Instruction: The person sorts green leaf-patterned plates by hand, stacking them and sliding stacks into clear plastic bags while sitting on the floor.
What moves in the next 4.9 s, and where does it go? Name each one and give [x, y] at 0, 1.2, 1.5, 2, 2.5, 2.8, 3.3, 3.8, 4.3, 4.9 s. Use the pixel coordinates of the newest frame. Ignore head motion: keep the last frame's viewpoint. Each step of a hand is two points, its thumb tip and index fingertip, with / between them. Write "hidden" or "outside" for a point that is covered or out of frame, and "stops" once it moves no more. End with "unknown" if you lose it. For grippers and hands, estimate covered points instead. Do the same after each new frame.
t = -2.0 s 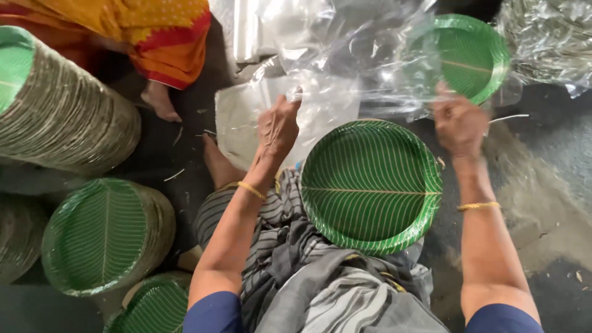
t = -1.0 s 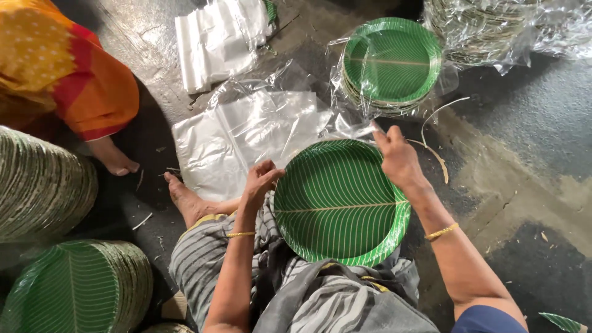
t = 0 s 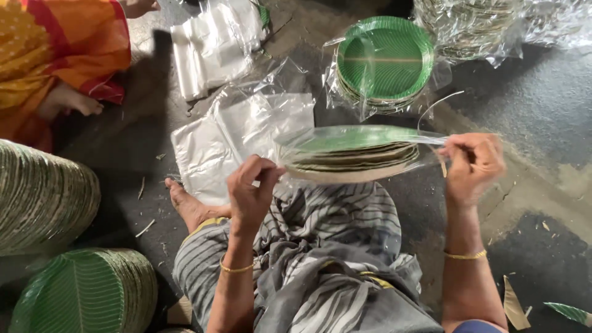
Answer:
stack of green leaf-patterned plates: [352, 154] [401, 55] [360, 66] stops
clear plastic bag: [356, 154] [396, 60] [360, 77] stops
stack of green leaf-patterned plates: [69, 298] [69, 298] [69, 298] outside [40, 293] [167, 251] [253, 211] [293, 192] [251, 232] [198, 275]
left hand: [281, 173]/[275, 178] [283, 249]/[282, 254] [255, 253]/[249, 257] [136, 307]/[134, 309] [61, 332]/[80, 329] [230, 257]/[228, 252] [254, 274]/[240, 278] outside outside outside
right hand: [451, 146]/[449, 147] [404, 96]/[413, 95] [378, 142]/[392, 132] [294, 296]/[254, 277] outside [225, 254]/[215, 202] [337, 161]/[327, 124] [349, 170]/[332, 158] [310, 211]/[291, 190] [266, 240]/[235, 208]

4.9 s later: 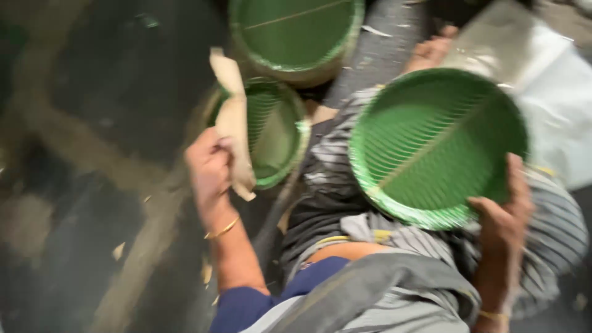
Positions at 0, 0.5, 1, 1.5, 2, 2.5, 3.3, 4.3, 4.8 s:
stack of green leaf-patterned plates: [438, 148] [438, 162] outside outside [588, 253] [591, 260] outside outside [537, 278]
crumpled green plate: [233, 125] [459, 153] outside [591, 256] [579, 245] [581, 255] outside outside [534, 275]
left hand: [232, 148]/[237, 142] [431, 225]/[433, 222] [573, 291]/outside [551, 286]/outside [553, 300]/outside [521, 301]/[591, 283] [533, 301]/outside [517, 300]/outside [492, 212]/[495, 193]
right hand: [474, 201]/[508, 154] [482, 194]/[477, 185] [579, 297]/outside outside [569, 315]/[565, 306] outside outside outside [549, 309]/[567, 304]

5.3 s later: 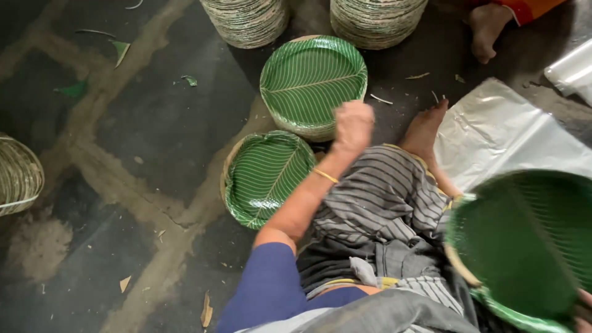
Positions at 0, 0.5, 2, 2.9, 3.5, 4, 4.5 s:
stack of green leaf-patterned plates: [527, 252] [510, 248] [495, 244] [511, 249] [531, 251] [527, 244] [524, 246]
crumpled green plate: [527, 250] [510, 246] hidden hidden hidden hidden hidden
green leaf-patterned plate: [313, 83] [311, 56] [495, 239] hidden hidden hidden hidden
left hand: [359, 118]/[359, 117] [324, 85]/[324, 81] [336, 144]/[328, 133] [459, 316]/[459, 309] [504, 277]/[486, 263] [428, 187]/[446, 183] [497, 271]/[496, 266]
right hand: [569, 302]/[579, 290] [531, 295]/[545, 280] [583, 311]/[576, 301] outside/[561, 323] [566, 281]/[578, 261] [526, 267]/[569, 251] [541, 268]/[564, 249]

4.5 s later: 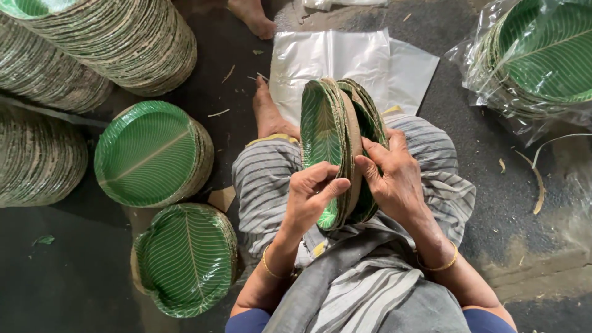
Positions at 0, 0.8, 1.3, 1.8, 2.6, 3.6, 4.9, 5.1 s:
stack of green leaf-patterned plates: [342, 153] [335, 149] [359, 145] [388, 148] [437, 170] [412, 166] outside outside
left hand: [346, 182]/[345, 179] [331, 183]/[341, 158] [254, 155]/[260, 144] [349, 165]/[347, 151] [372, 205]/[377, 202] unknown
right hand: [356, 160]/[361, 133] [340, 181]/[356, 131] [385, 159]/[393, 135] [423, 169]/[436, 130] [523, 199]/[503, 180] [452, 203]/[455, 193] outside outside

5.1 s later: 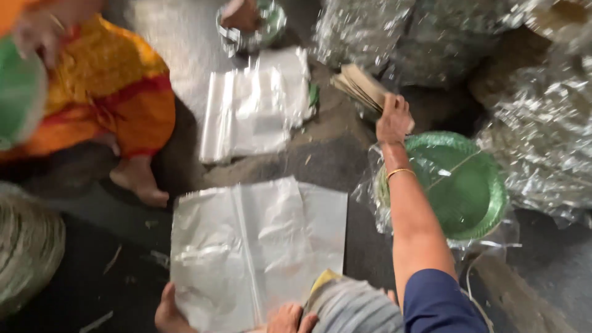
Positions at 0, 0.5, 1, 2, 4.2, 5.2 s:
stack of green leaf-patterned plates: [363, 91] [416, 174] outside outside outside outside
clear plastic bag: [245, 254] [245, 254] [250, 223] outside outside outside
left hand: [313, 316]/[301, 312] [280, 266]/[272, 257] [283, 229]/[282, 230] outside [289, 309]/[297, 309] outside
right hand: [389, 107]/[387, 91] [449, 212]/[472, 197] outside outside outside outside

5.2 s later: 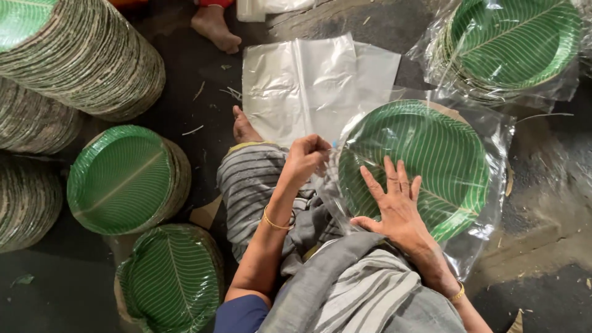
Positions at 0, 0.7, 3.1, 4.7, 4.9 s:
stack of green leaf-patterned plates: [413, 171] [411, 175] [411, 175] [428, 179] [412, 142]
clear plastic bag: [416, 176] [417, 166] [391, 87] [410, 165] [396, 150]
left hand: [325, 152]/[327, 148] [358, 173]/[355, 171] [312, 126]/[314, 112] unknown
right hand: [352, 222]/[363, 168] [354, 192]/[363, 171] [462, 128]/[472, 108] [491, 193]/[499, 189] [513, 178]/[527, 172]

